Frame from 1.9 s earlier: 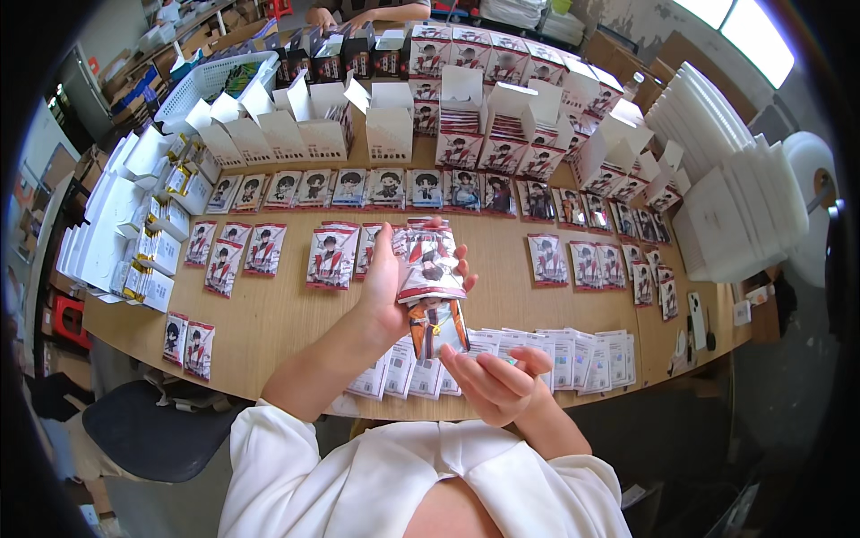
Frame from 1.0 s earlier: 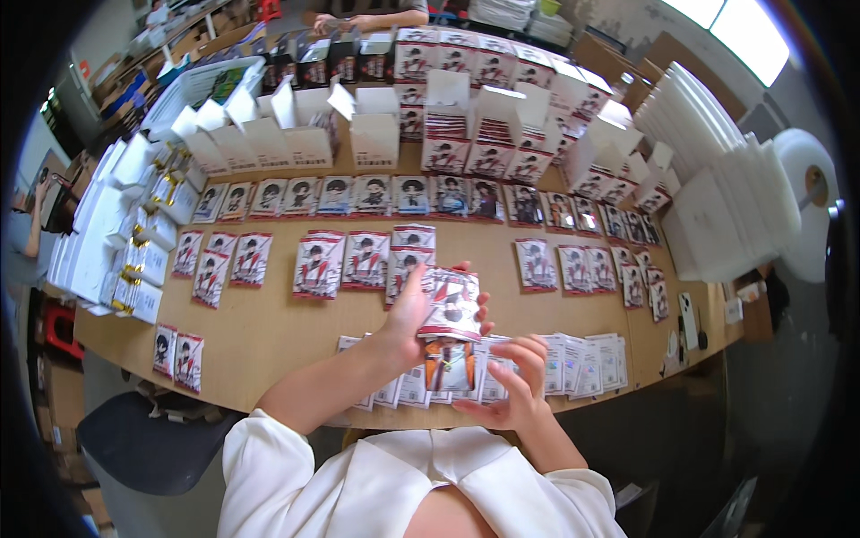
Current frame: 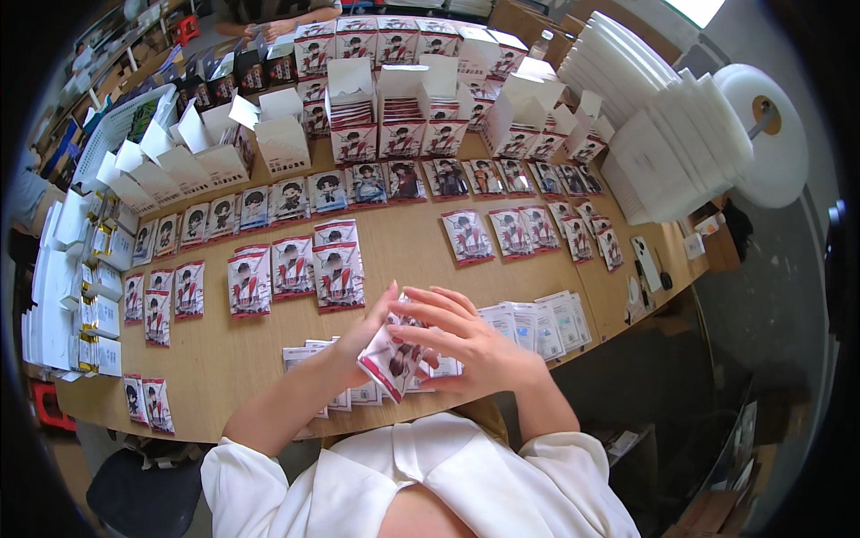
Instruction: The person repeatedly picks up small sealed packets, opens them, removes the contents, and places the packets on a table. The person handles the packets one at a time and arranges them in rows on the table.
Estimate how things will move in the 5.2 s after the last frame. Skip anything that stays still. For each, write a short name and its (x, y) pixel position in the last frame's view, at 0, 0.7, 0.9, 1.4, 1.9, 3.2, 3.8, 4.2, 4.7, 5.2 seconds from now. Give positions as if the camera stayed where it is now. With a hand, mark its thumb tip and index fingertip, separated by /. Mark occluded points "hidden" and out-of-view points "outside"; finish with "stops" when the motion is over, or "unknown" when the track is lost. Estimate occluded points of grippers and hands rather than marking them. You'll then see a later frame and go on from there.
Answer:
red and white foil card packet: (394, 355) (530, 238) (520, 236) (515, 240) (516, 245) stops
red and white foil card packet: (302, 379) (302, 379) (302, 379) (302, 379) (276, 388) (384, 316) (399, 282) (407, 285) (365, 272) (348, 253)
left hand: (389, 284)/(430, 307) (411, 362)/(397, 299) (389, 395)/(392, 316) (388, 381)/(379, 309) (312, 374)/(275, 337) (394, 329)/(388, 264) (396, 296)/(397, 248) (402, 292)/(416, 253) (345, 232)/(369, 225) (299, 222)/(340, 192)
right hand: (423, 384)/(392, 329) (502, 243)/(533, 240) (500, 247)/(531, 237) (496, 254)/(527, 237) (499, 258)/(521, 235) (413, 316)/(405, 291) (425, 293)/(422, 278) (422, 293)/(422, 282) (397, 307)/(401, 301) (390, 352)/(389, 352)

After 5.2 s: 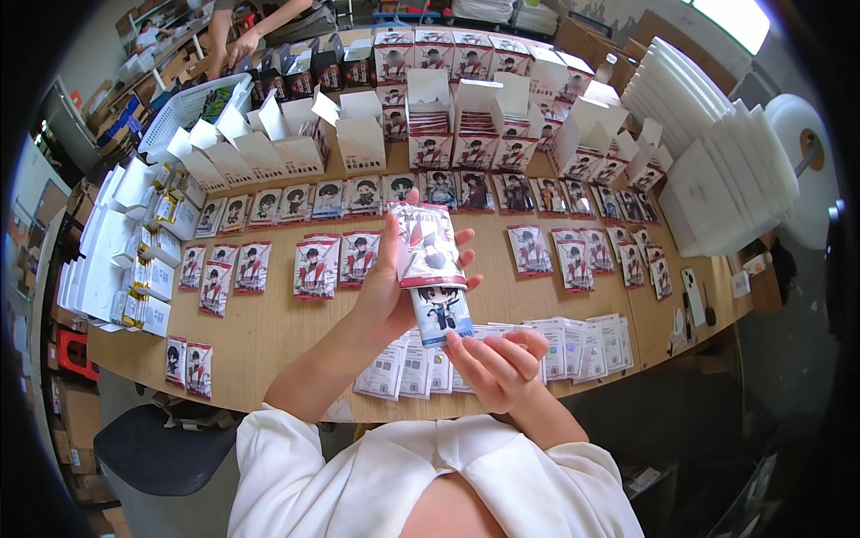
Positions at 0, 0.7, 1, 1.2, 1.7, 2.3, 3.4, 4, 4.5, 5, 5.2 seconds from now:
red and white foil card packet: (429, 246) (441, 264) (461, 266) (464, 272) (440, 300) (436, 318) (471, 287) (401, 288) (401, 287) (399, 270) (399, 270)
red and white foil card packet: (382, 367) (382, 367) (382, 367) (382, 367) (382, 367) (382, 367) (382, 367) (382, 367) (382, 367) (372, 365) (391, 313)
left hand: (380, 215)/(419, 193) (412, 223)/(456, 219) (425, 230)/(434, 202) (429, 285)/(453, 213) (441, 298)/(487, 278) (421, 350)/(469, 308) (487, 326)/(456, 265) (391, 310)/(380, 270) (394, 304)/(385, 274) (380, 282)/(368, 258) (411, 283)/(400, 234)
right hand: (449, 346)/(450, 345) (466, 349)/(466, 352) (487, 347)/(491, 354) (492, 357)/(490, 362) (481, 370)/(479, 378) (485, 368)/(490, 374) (490, 304)/(498, 276) (412, 279)/(414, 254) (421, 275)/(428, 246) (378, 364)/(385, 332) (410, 312)/(428, 295)

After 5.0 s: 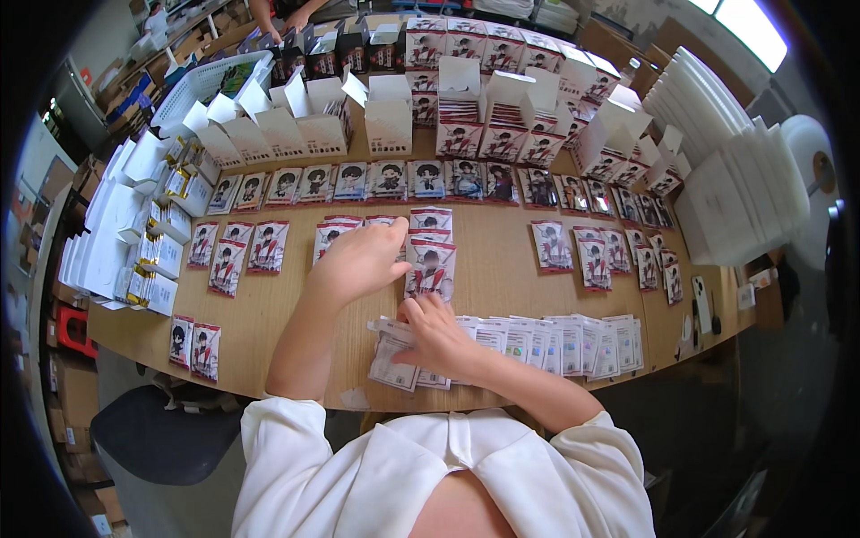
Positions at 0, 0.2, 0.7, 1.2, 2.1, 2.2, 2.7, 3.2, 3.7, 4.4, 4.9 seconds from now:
red and white foil card packet: (395, 354) (426, 302) (489, 270) (513, 274) (501, 261) (499, 262) (500, 260) (493, 249) (467, 241) (488, 266) (500, 275)
left hand: (405, 269)/(393, 244) (441, 272)/(433, 221) (483, 295)/(495, 227) (480, 299)/(500, 238) (466, 224)/(484, 234) (468, 226)/(481, 236) (475, 229)/(488, 245) (463, 216)/(471, 227) (437, 219)/(463, 187) (472, 242)/(495, 246) (498, 283)/(511, 272)
right hand: (396, 353)/(405, 321) (437, 302)/(456, 285) (509, 256)/(515, 265) (526, 268)/(526, 266) (500, 286)/(503, 273) (504, 285)/(504, 272) (510, 282)/(509, 270) (500, 289)/(506, 280) (468, 332)/(463, 338) (489, 351)/(485, 349) (496, 358)/(495, 360)

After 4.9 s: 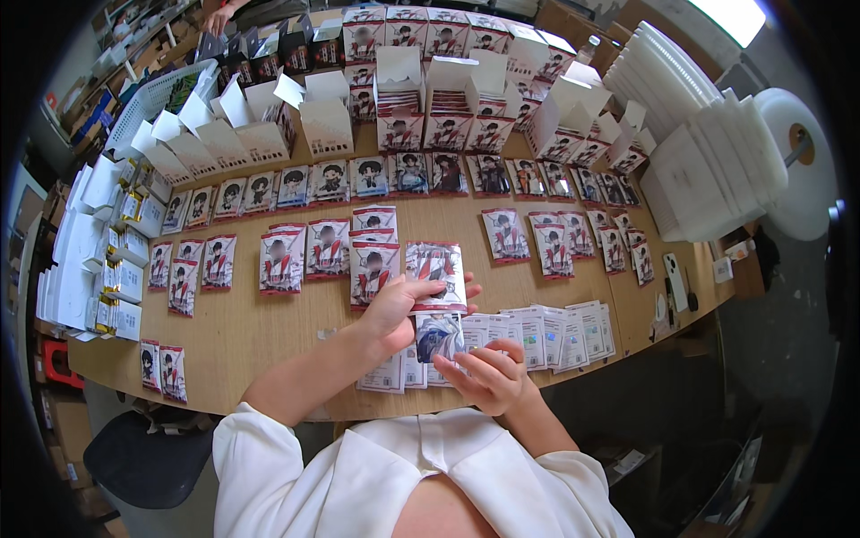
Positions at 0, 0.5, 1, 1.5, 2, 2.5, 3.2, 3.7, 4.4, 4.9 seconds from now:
red and white foil card packet: (435, 277) (436, 261) (434, 267) (441, 262) (464, 276) (460, 278) (485, 343) (631, 253) (618, 271) (618, 271)
left hand: (445, 280)/(460, 267) (443, 274)/(458, 250) (431, 265)/(457, 261) (404, 244)/(454, 249) (412, 258)/(460, 276) (413, 256)/(460, 280) (455, 305)/(474, 328) (427, 267)/(462, 290) (369, 215)/(391, 220) (363, 210)/(382, 213)
right hand: (448, 359)/(445, 363) (455, 358)/(467, 367) (453, 359)/(464, 367) (456, 360)/(460, 363) (458, 375)/(472, 344) (475, 360)/(482, 340) (481, 380)/(462, 323) (612, 256)/(642, 245) (495, 322)/(512, 280) (386, 368)/(395, 329)

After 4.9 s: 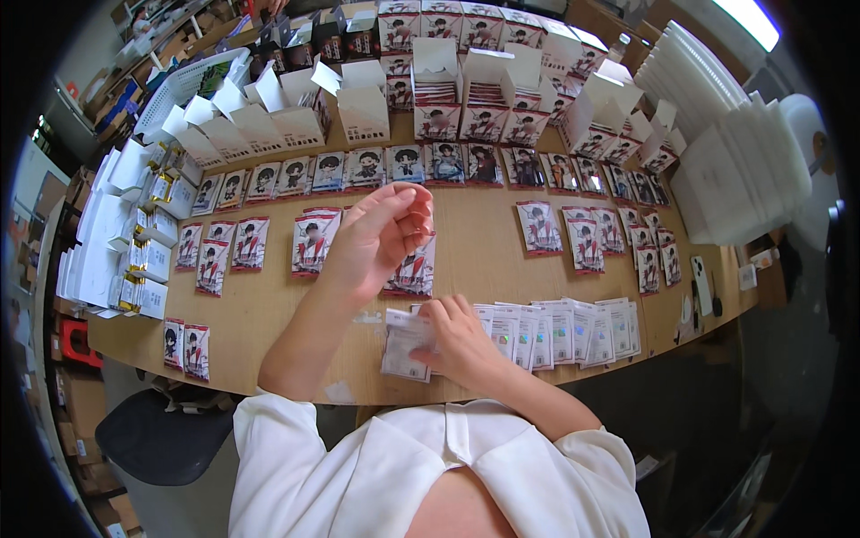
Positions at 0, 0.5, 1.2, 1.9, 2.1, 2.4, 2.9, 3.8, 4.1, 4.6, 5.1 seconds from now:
red and white foil card packet: (407, 344) (478, 267) (484, 280) (491, 281) (500, 254) (455, 268) (447, 246) (458, 258) (456, 258) (468, 288) (494, 340)
left hand: (403, 193)/(421, 198) (482, 297)/(477, 223) (468, 307)/(494, 246) (475, 300)/(505, 246) (506, 274)/(484, 212) (425, 227)/(466, 234) (408, 209)/(456, 200) (424, 213)/(477, 214) (425, 211)/(477, 213) (436, 236)/(489, 241) (469, 373)/(511, 324)
right hand: (415, 354)/(427, 316) (494, 275)/(511, 277) (512, 280)/(511, 273) (503, 295)/(507, 278) (518, 286)/(523, 278) (472, 311)/(471, 303) (474, 345)/(464, 340) (463, 350)/(493, 330) (460, 354)/(488, 340) (480, 335)/(497, 312) (512, 339)/(518, 313)

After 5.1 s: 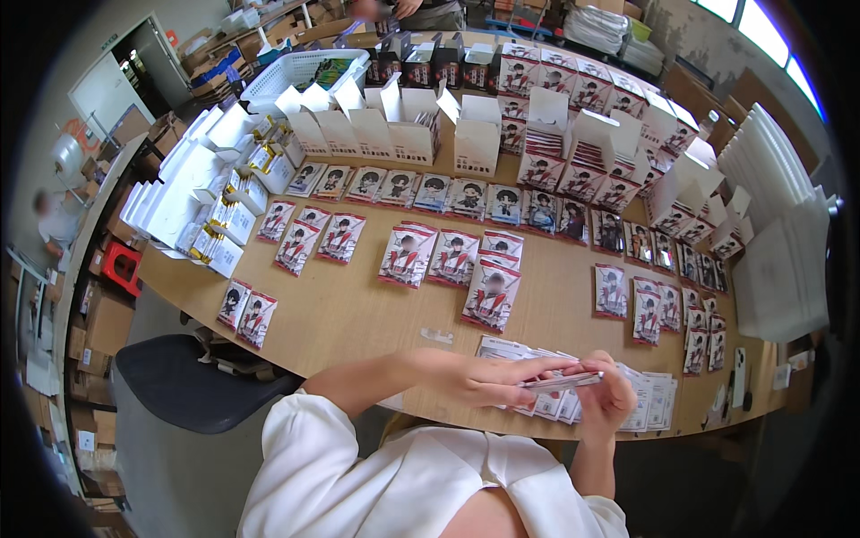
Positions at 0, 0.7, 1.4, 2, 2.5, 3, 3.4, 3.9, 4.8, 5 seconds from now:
red and white foil card packet: (559, 381) (367, 241) stops
red and white foil card packet: (499, 358) (499, 358) (499, 358) (499, 358) (499, 358) (499, 358) (499, 371) (487, 375) (492, 383) (494, 384)
left hand: (533, 403)/(574, 371) (380, 252)/(356, 228) (386, 256)/(367, 232) (420, 290)/(421, 245) (425, 292)/(426, 246) (442, 318)/(437, 267) (490, 397)/(487, 345) (494, 390)/(473, 331) (485, 387)/(494, 344) (486, 384)/(497, 349)
right hand: (570, 385)/(583, 363) (570, 373)/(576, 355) (566, 374)/(568, 361) (560, 377)/(559, 366) (549, 379)/(552, 368) (524, 397)/(535, 359) (504, 368)/(516, 339) (487, 376)/(501, 372) (507, 377)/(507, 369) (500, 385)/(502, 375)

